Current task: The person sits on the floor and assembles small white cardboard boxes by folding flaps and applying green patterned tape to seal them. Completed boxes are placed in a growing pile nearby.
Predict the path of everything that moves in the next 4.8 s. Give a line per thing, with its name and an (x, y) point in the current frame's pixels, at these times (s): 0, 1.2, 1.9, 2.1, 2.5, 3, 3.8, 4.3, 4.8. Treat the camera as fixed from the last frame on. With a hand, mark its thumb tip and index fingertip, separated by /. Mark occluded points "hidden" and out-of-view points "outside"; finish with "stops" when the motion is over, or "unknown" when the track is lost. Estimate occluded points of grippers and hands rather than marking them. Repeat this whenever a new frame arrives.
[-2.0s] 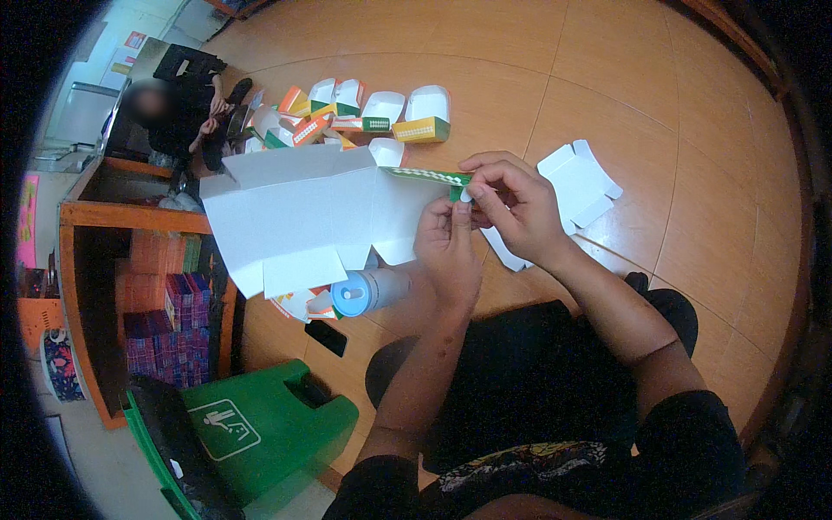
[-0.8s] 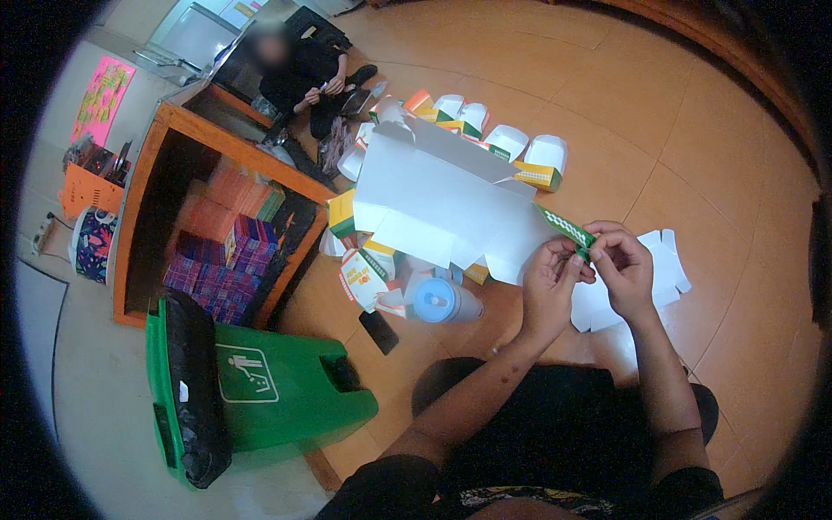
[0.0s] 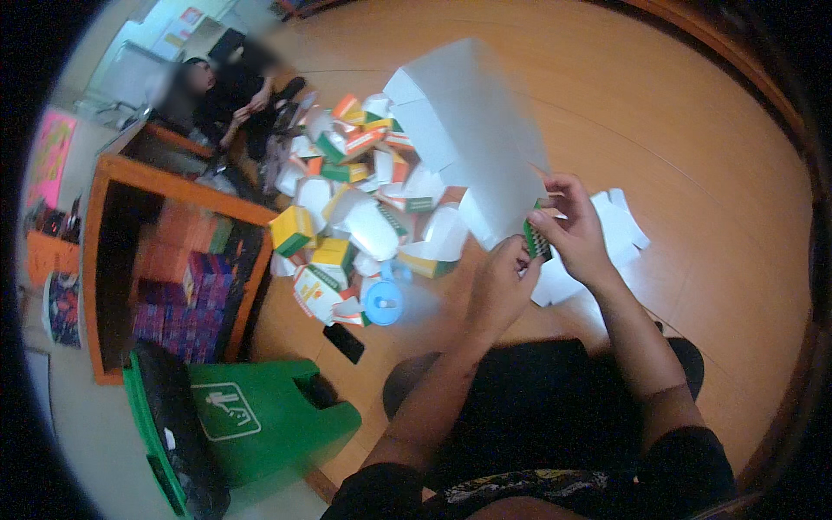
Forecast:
white cardboard food box with green and orange print: (478, 146) (491, 172) (482, 209) (481, 206) (454, 208) (455, 214) (471, 232) (544, 256) (564, 309)
left hand: (539, 262)/(530, 254) (527, 231)/(521, 220) (521, 227)/(517, 222) (524, 227)/(517, 217) (514, 220)/(501, 205) (521, 228)/(511, 211) (525, 256)/(521, 236) (540, 258)/(544, 257) (567, 276)/(556, 253)
right hand: (535, 212)/(543, 185) (559, 189)/(552, 191) (534, 215)/(534, 211) (536, 215)/(534, 212) (526, 234)/(514, 215) (532, 223)/(529, 218) (536, 258)/(539, 255) (555, 270)/(561, 257) (557, 254)/(562, 244)

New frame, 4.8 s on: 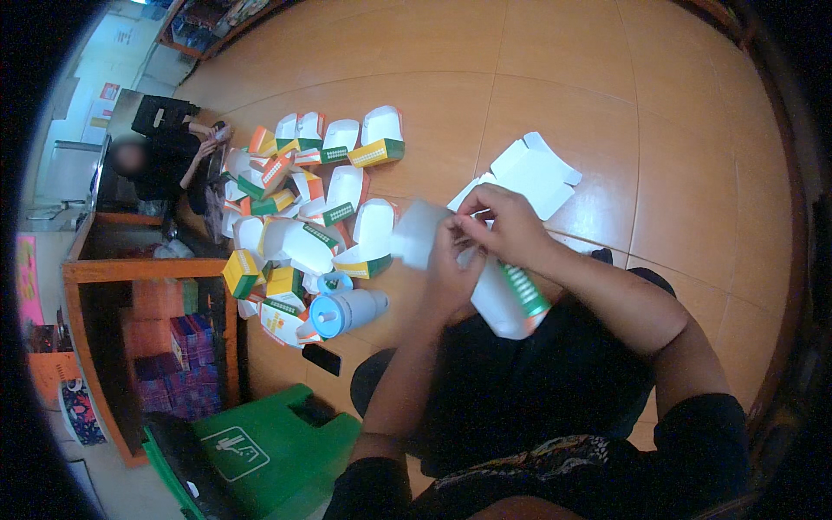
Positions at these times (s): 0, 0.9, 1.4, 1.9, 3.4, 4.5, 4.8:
white cardboard food box with green and orange print: (489, 276) (473, 261) (467, 266) (474, 262) (475, 266) (460, 261) (435, 234)
left hand: (482, 243)/(467, 222) (431, 224)/(432, 221) (430, 224)/(429, 222) (452, 235)/(448, 229) (467, 236)/(462, 231) (453, 231)/(446, 217) (445, 234)/(439, 222)
right hand: (461, 225)/(466, 212) (466, 211)/(468, 211) (469, 217)/(470, 211) (473, 218)/(472, 213) (473, 217)/(476, 217) (464, 236)/(457, 232) (466, 235)/(457, 228)

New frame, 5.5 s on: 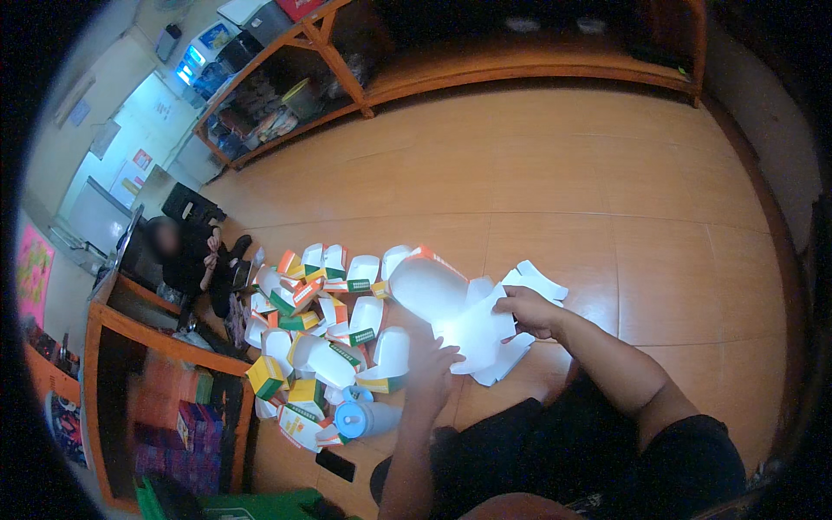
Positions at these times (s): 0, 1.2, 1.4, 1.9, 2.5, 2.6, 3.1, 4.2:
white cardboard food box with green and orange print: (455, 309) (417, 307) (415, 357) (420, 362) (414, 353) (418, 352) (406, 352) (399, 346)
left hand: (453, 368)/(460, 359) (468, 347)/(465, 347) (467, 345)/(465, 344) (463, 341)/(463, 339) (463, 341)/(458, 338) stops
right hand: (492, 307)/(485, 304) (478, 324)/(481, 325) (475, 332)/(474, 330) (471, 332)/(471, 332) (469, 334)/(470, 333) stops

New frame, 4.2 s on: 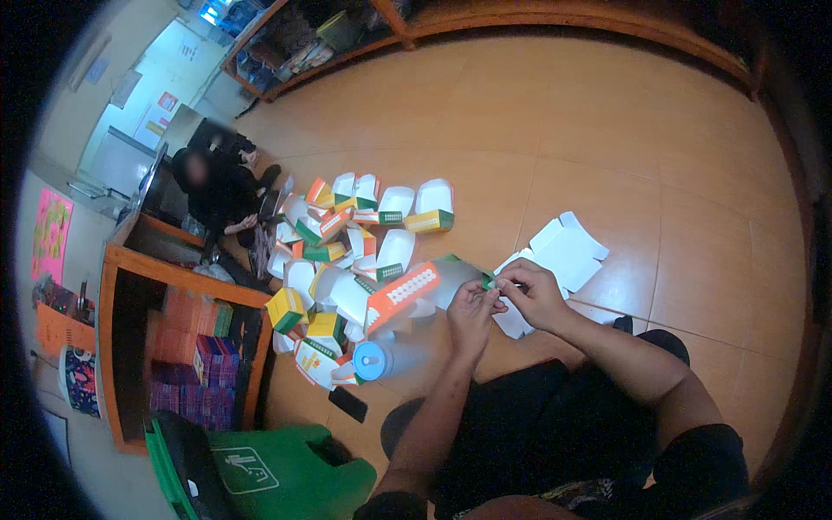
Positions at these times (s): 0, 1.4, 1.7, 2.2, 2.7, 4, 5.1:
white cardboard food box with green and orange print: (429, 283) (438, 275) (471, 274) (507, 282) (465, 268) (450, 315) (473, 274)
left hand: (495, 290)/(490, 284) (490, 293)/(481, 279) (508, 312)/(500, 295) (520, 332)/(522, 305) (496, 291)/(495, 275) (491, 286)/(490, 283) (507, 297)/(507, 280)
right hand: (504, 286)/(501, 282) (502, 288)/(508, 284) (503, 277)/(512, 260) (523, 249)/(526, 244) (497, 279)/(508, 257) (501, 275)/(499, 273) (503, 285)/(506, 268)

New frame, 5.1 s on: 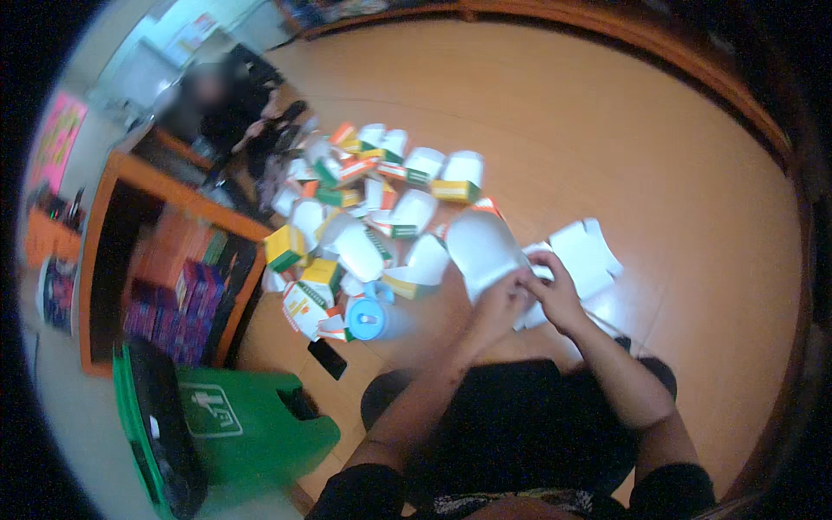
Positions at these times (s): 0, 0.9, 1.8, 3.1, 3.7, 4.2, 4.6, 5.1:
white cardboard food box with green and orange print: (491, 257) (504, 249) (462, 190) (435, 236) stops
flat white cardboard box blank: (575, 263) (575, 263) (575, 263) (562, 264) (562, 269) (553, 267) (550, 280) (534, 286)
left hand: (524, 290)/(526, 273) (474, 249)/(462, 226) (439, 236)/(440, 224) (528, 282)/(522, 280) (535, 320)/(530, 309) (542, 300)/(538, 295) (544, 261)/(549, 273) (539, 272)/(546, 278)
right hand: (522, 276)/(527, 260) (549, 265)/(540, 249) (557, 227)/(540, 214) (603, 237)/(610, 239) (600, 264)/(618, 253) (604, 234)/(606, 230) (553, 242)/(556, 247) (536, 267)/(547, 256)

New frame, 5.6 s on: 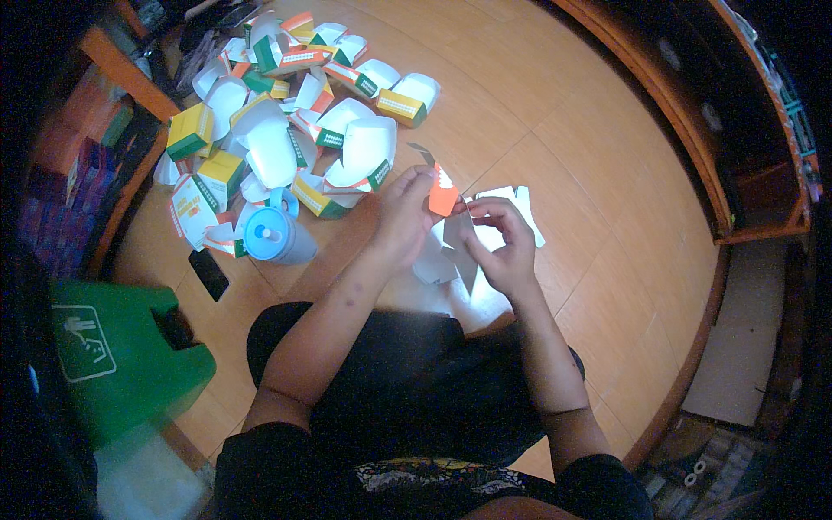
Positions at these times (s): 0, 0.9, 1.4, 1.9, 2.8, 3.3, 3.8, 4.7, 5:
flat white cardboard box blank: (449, 227) (463, 232) (463, 237) (461, 240) (468, 236) (463, 239) (480, 188) (458, 170) (456, 140)
left hand: (434, 170)/(446, 175) (474, 213)/(470, 201) (476, 220)/(469, 210) (469, 222)/(462, 213) (470, 223)/(473, 217) (473, 221)/(474, 210) (481, 246)/(493, 241) (464, 254)/(462, 242) (477, 247)/(469, 238)
right hand: (469, 227)/(477, 209) (495, 212)/(493, 208) (491, 216)/(491, 212) (482, 217)/(483, 212) (491, 227)/(491, 221) (482, 227)/(480, 218) (550, 197)/(525, 189) (505, 212)/(501, 199) (510, 202)/(506, 199)

